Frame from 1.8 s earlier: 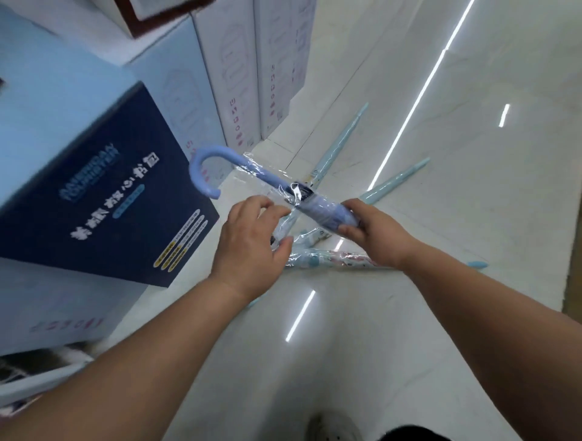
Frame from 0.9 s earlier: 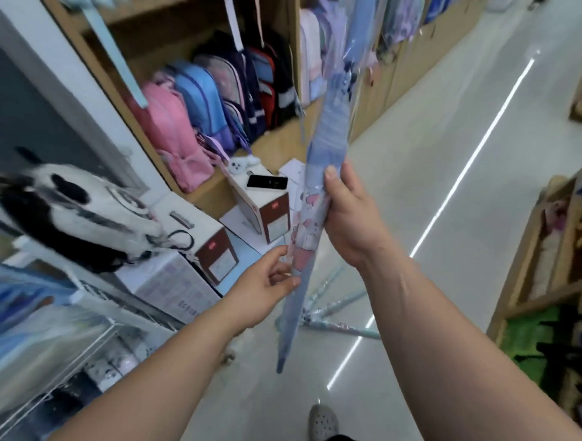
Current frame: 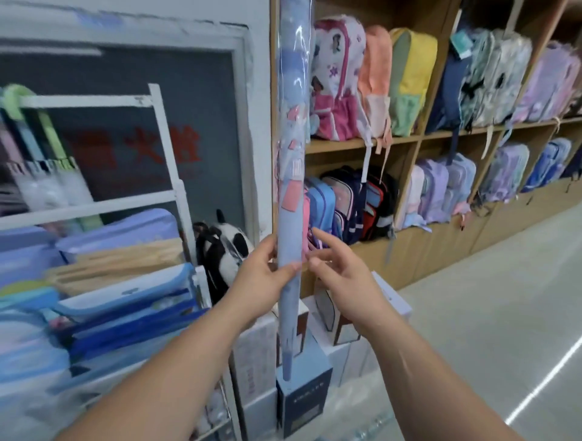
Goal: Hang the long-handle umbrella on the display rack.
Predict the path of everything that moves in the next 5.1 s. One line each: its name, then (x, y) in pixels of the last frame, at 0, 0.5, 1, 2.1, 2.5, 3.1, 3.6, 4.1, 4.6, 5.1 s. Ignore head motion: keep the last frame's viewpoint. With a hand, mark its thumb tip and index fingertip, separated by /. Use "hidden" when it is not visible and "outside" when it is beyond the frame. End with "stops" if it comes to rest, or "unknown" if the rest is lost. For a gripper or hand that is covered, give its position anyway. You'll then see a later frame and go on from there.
periwinkle blue umbrella: (293, 141) outside outside outside outside outside outside outside (41, 26) (47, 52)
left hand: (299, 263)/(297, 237) (192, 131)/(188, 113) (147, 64)/outside outside outside outside (41, 4)/outside (65, 59)/(46, 22) (35, 14)/outside (54, 43)/(34, 15)
right hand: (311, 257)/(311, 227) (184, 203)/(180, 163) (148, 95)/(138, 59) outside outside (58, 60)/(49, 0) (68, 61)/(43, 31) (32, 3)/outside (59, 70)/(54, 51) (31, 12)/(38, 0)

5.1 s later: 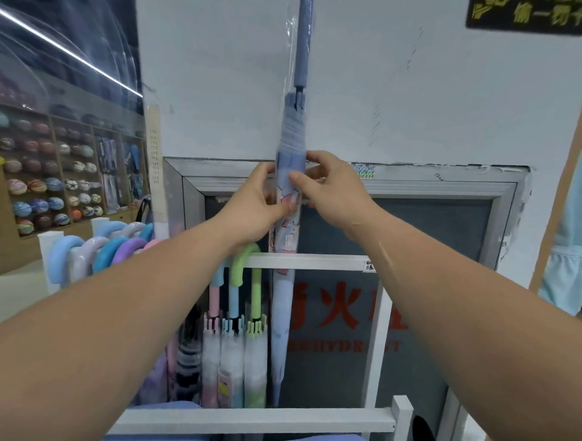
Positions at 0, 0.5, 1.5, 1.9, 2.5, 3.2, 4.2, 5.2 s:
periwinkle blue umbrella: (287, 209) (289, 247) (282, 289) (284, 300) (285, 368) (279, 379) (287, 388) (287, 388)
left hand: (300, 201)/(289, 172) (287, 196)/(282, 178) (291, 236)/(287, 222) (277, 216)/(274, 203) (282, 223)/(287, 208) (290, 265)/(291, 248) outside unknown
right hand: (291, 172)/(297, 158) (288, 219)/(290, 203) (290, 128)/(293, 122) (290, 162)/(293, 146) (281, 253)/(280, 230) (280, 288)/(286, 262) outside unknown

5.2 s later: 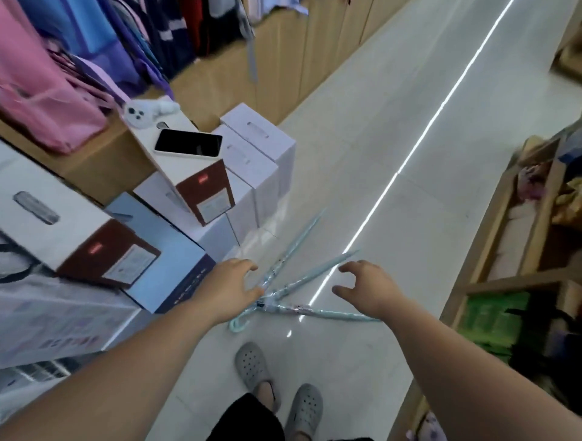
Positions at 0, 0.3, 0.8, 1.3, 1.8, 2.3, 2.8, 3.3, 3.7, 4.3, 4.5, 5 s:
mint umbrella with pink cartoon print: (301, 310) (301, 310) (298, 313) (295, 321) (312, 306) (340, 254) (362, 67) outside hidden hidden hidden hidden
left hand: (265, 288)/(257, 265) (284, 288)/(279, 275) (292, 307)/(292, 296) (283, 309)/(285, 306) (305, 292)/(306, 287) (341, 226)/(337, 208) (375, 179)/(364, 147) (355, 255)/(331, 199) unknown
right hand: (332, 286)/(339, 268) (331, 287)/(336, 277) (318, 306)/(320, 300) (316, 310)/(313, 306) (336, 297)/(337, 294) (387, 258)/(389, 251) (462, 123)/(458, 115) unknown

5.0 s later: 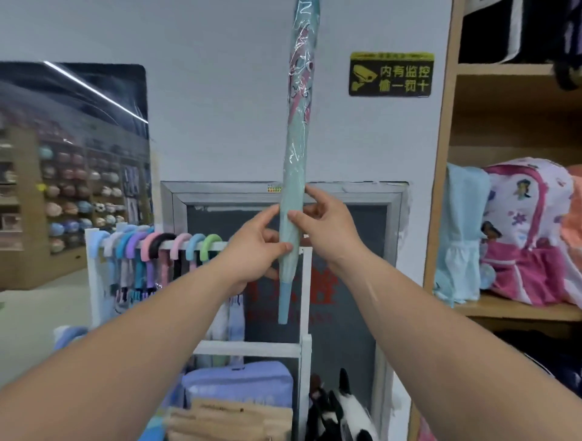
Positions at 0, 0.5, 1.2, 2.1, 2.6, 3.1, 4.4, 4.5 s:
mint umbrella with pink cartoon print: (302, 64) (282, 59) (254, 57) (260, 112) (253, 134) (255, 161) (260, 219) (260, 219)
left hand: (292, 245)/(289, 206) (277, 204)/(274, 170) (258, 191)/(259, 162) (253, 186)/(251, 171) (259, 193)/(255, 169) (263, 222)/(258, 197) (260, 217)/(256, 188) (261, 213)/(257, 189)
right hand: (289, 214)/(295, 185) (276, 187)/(282, 151) (260, 177)/(266, 146) (260, 220)/(265, 188) (264, 225)/(262, 202) (253, 193)/(256, 183) (260, 196)/(265, 184) (263, 196)/(265, 186)

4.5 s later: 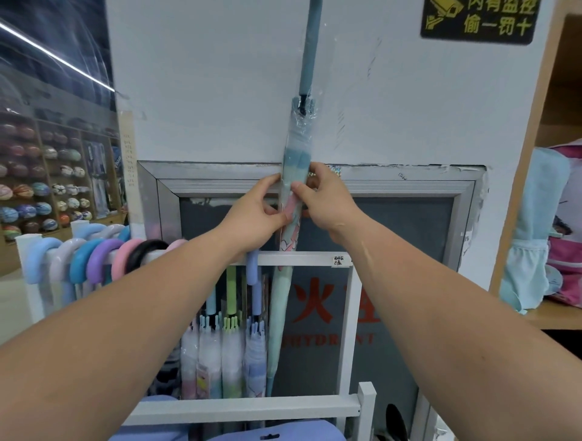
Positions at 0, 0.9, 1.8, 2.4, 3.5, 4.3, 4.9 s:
mint umbrella with pink cartoon print: (290, 218) (288, 274) (298, 320) (299, 338) (287, 385) (273, 392) (273, 392)
left hand: (295, 210)/(286, 175) (288, 194)/(280, 173) (277, 195)/(274, 177) (305, 185)/(302, 163) (284, 285)/(282, 238) (259, 290)/(255, 224) outside/(401, 365)
right hand: (294, 184)/(295, 170) (285, 234)/(286, 210) (284, 234)/(290, 221) (289, 244)/(296, 232) (285, 267)/(284, 242) (279, 262)/(280, 233) outside/(504, 418)

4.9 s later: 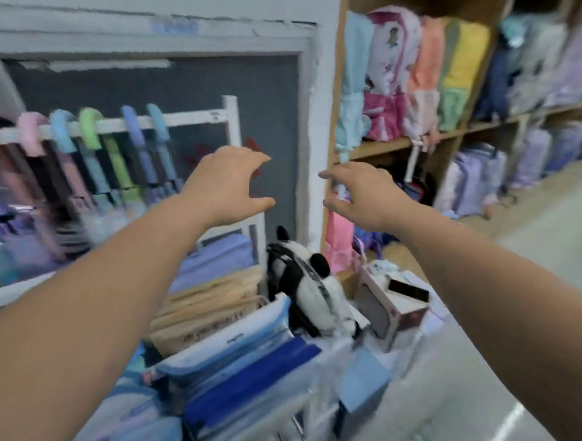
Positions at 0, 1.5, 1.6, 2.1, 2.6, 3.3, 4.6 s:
pale teal umbrella with yellow print: hidden (487, 428) (487, 428) outside outside (567, 385) (543, 136)
left hand: (275, 203)/(266, 159) (480, 402)/(464, 383) (469, 416)/(453, 398) outside outside (545, 384)/(539, 372) (518, 273)/(510, 246)
right hand: (326, 199)/(322, 172) (523, 407)/(514, 393) (508, 417)/(500, 403) outside outside outside (535, 196)/(523, 191)

